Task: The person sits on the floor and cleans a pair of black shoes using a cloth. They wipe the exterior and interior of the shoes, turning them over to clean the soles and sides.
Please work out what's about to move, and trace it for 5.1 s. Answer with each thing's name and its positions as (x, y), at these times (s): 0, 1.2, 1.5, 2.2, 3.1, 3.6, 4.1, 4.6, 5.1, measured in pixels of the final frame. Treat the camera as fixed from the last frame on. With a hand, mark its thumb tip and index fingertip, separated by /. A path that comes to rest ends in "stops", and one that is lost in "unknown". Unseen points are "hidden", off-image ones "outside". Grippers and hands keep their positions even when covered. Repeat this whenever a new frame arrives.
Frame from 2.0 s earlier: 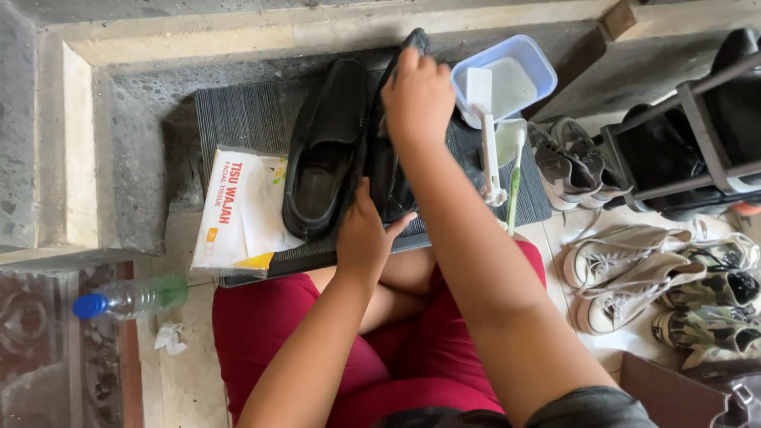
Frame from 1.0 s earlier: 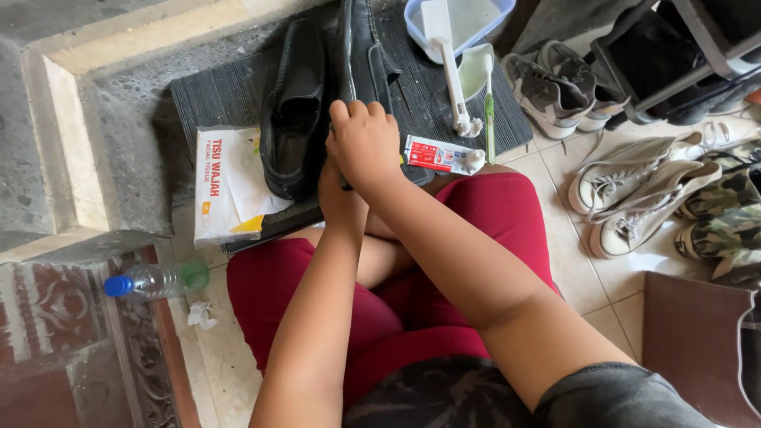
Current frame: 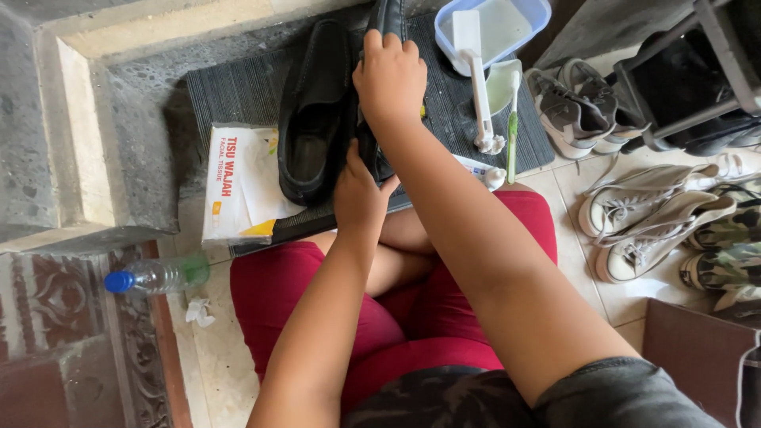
gray and yellow cloth: (422, 109) (434, 170) (434, 173) (402, 182) (406, 153) (395, 156) (420, 97) (422, 131) (376, 150)
left hand: (398, 176)/(351, 142) (381, 153)/(339, 147) (378, 143)/(375, 149) (379, 147)/(381, 150) (395, 143)/(378, 144) (393, 148)/(381, 146) stops
right hand: (366, 63)/(376, 54) (430, 137)/(433, 140) (429, 142)/(434, 142) (384, 158)/(396, 155) (397, 133)/(408, 131) (383, 146)/(396, 140) (409, 90)/(423, 87) (409, 109)/(422, 112) (372, 148)/(384, 139)

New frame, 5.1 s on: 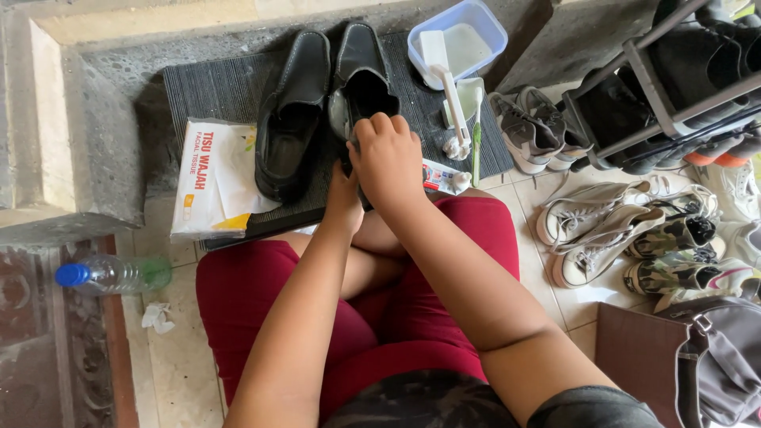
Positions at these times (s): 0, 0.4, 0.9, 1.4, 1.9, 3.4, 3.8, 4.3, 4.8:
black leather loafer: (361, 95) (365, 89) (369, 92) (367, 96) (363, 89) (371, 85) (370, 80) (375, 85) (371, 88)
gray and yellow cloth: (354, 149) (337, 111) (337, 132) (361, 114) (386, 144) (360, 151) (325, 111) (398, 141) (375, 184)
left hand: (365, 149)/(354, 148) (382, 165)/(359, 152) (383, 182)/(379, 188) (393, 168)/(364, 155) (397, 167)/(364, 156) (391, 170)/(360, 155) (385, 167)/(365, 160) (383, 171)/(358, 156) (383, 163)/(354, 149)
right hand: (351, 147)/(362, 139) (329, 133)/(339, 121) (322, 109)/(342, 101) (345, 64)/(366, 68) (345, 119)/(361, 114) (361, 146)/(357, 125) (324, 117)/(327, 94) (353, 147)/(348, 148) (359, 166)/(362, 157)

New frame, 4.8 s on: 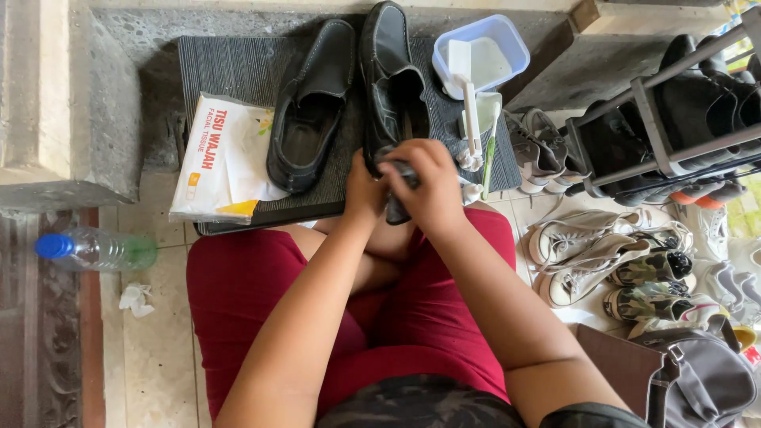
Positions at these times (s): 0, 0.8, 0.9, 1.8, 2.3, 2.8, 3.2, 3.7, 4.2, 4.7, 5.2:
gray and yellow cloth: (398, 184) (405, 135) (410, 120) (389, 129) (423, 102) (380, 176) (404, 128) (420, 87) (376, 175) (396, 125) (431, 80)
left hand: (397, 165)/(367, 146) (354, 132)/(379, 146) (350, 132)/(375, 147) (339, 123)/(372, 146) (338, 135)/(379, 149) (328, 122)/(364, 134) (340, 124)/(377, 147) (337, 136)/(380, 150) (335, 132)/(370, 148) (336, 127)/(376, 148) (354, 138)/(388, 146)
right hand: (384, 165)/(389, 156) (401, 115)/(411, 106) (405, 101)/(415, 93) (386, 115)/(393, 109) (425, 84)/(433, 81) (371, 163)/(376, 151) (399, 113)/(409, 106) (415, 79)/(421, 74) (368, 168)/(371, 157) (390, 112)/(397, 103) (425, 72)/(434, 69)

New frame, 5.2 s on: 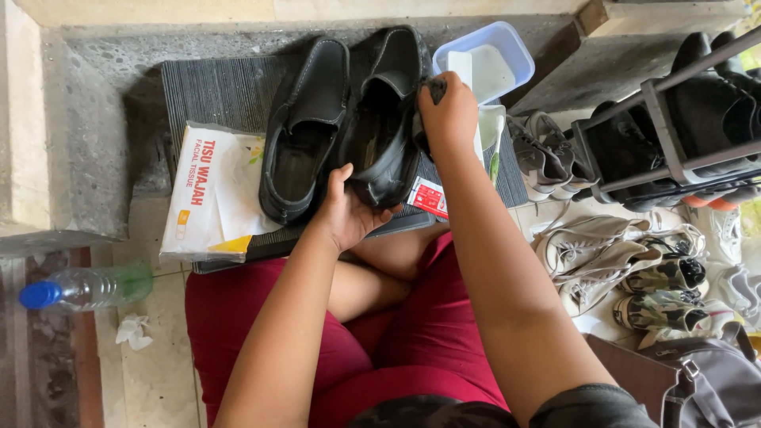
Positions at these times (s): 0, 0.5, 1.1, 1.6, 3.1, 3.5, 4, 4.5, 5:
black leather loafer: (383, 117) (388, 113) (379, 114) (375, 117) (379, 120) (389, 126) (388, 143) (394, 138) (378, 149)
gray and yellow cloth: (432, 97) (396, 201) (404, 136) (420, 115) (427, 73) (416, 63) (395, 86) (411, 83) (374, 95)
left hand: (351, 165)/(388, 171) (345, 164)/(381, 172) (335, 154)/(380, 173) (338, 154)/(382, 173) (346, 157)/(385, 176) (364, 168)/(392, 184) (395, 205)/(375, 235) (399, 154)/(399, 107) (415, 170)/(383, 155)
right hand: (426, 90)/(435, 86) (386, 181)/(394, 171) (400, 126)/(409, 118) (413, 101)/(425, 97) (424, 70)/(436, 63) (414, 68)/(424, 61) (390, 95)/(398, 86) (408, 74)/(414, 58) (373, 104)/(374, 92)

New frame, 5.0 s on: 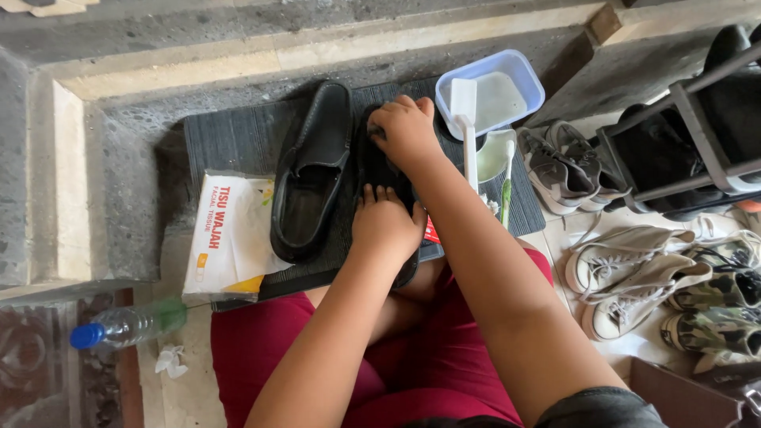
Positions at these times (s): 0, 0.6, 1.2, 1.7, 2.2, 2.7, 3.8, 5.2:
black leather loafer: (383, 184) (383, 184) (384, 190) (389, 217) (388, 197) (374, 193) (390, 174) (389, 154)
gray and yellow cloth: (377, 131) (378, 138) (379, 150) (428, 186) (495, 215) (430, 259) (398, 187) (360, 203)
left hand: (421, 203)/(390, 188) (424, 218)/(389, 190) (419, 216)/(389, 194) (382, 249)/(381, 230) (350, 239)/(347, 225) (323, 253)/(346, 231) (402, 246)/(347, 212) (367, 217)/(332, 193)
right hand: (377, 140)/(377, 128) (378, 144)/(377, 135) (379, 156)/(381, 146) (413, 163)/(419, 159) (523, 180)/(517, 176) (412, 247)/(421, 231) (390, 188)/(385, 178) (346, 212)/(353, 197)

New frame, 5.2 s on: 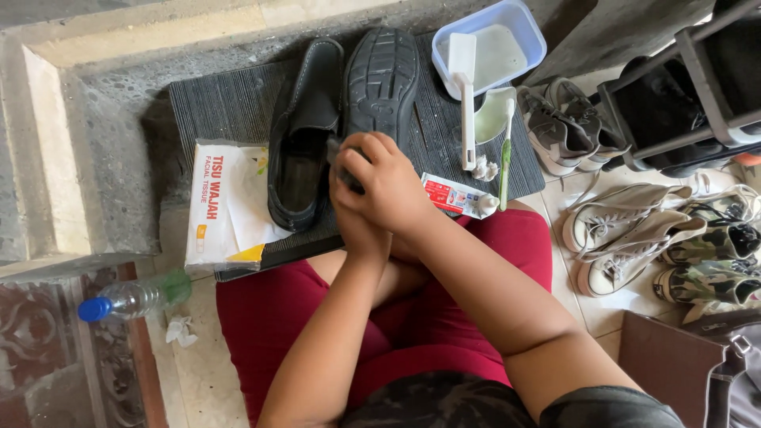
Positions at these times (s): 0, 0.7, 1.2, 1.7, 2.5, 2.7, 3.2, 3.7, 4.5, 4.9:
gray and yellow cloth: (347, 169) (358, 182) (358, 123) (362, 62) (367, 53) (364, 117) (360, 205) (359, 148) (370, 46) (371, 40)
left hand: (356, 184)/(319, 160) (367, 184)/(338, 172) (395, 186)/(337, 169) (404, 188)/(338, 171) (407, 187)/(346, 177) (404, 187)/(343, 175) (373, 188)/(344, 177) (371, 179)/(337, 169) (404, 185)/(341, 172) (408, 186)/(344, 176)
right hand: (333, 178)/(339, 162) (340, 173)/(360, 182) (339, 113)/(363, 126) (356, 56)/(368, 67) (357, 53)/(368, 57) (345, 119)/(361, 116) (344, 197)/(355, 194) (343, 144)/(358, 144) (367, 41)/(378, 46) (358, 42)/(380, 33)

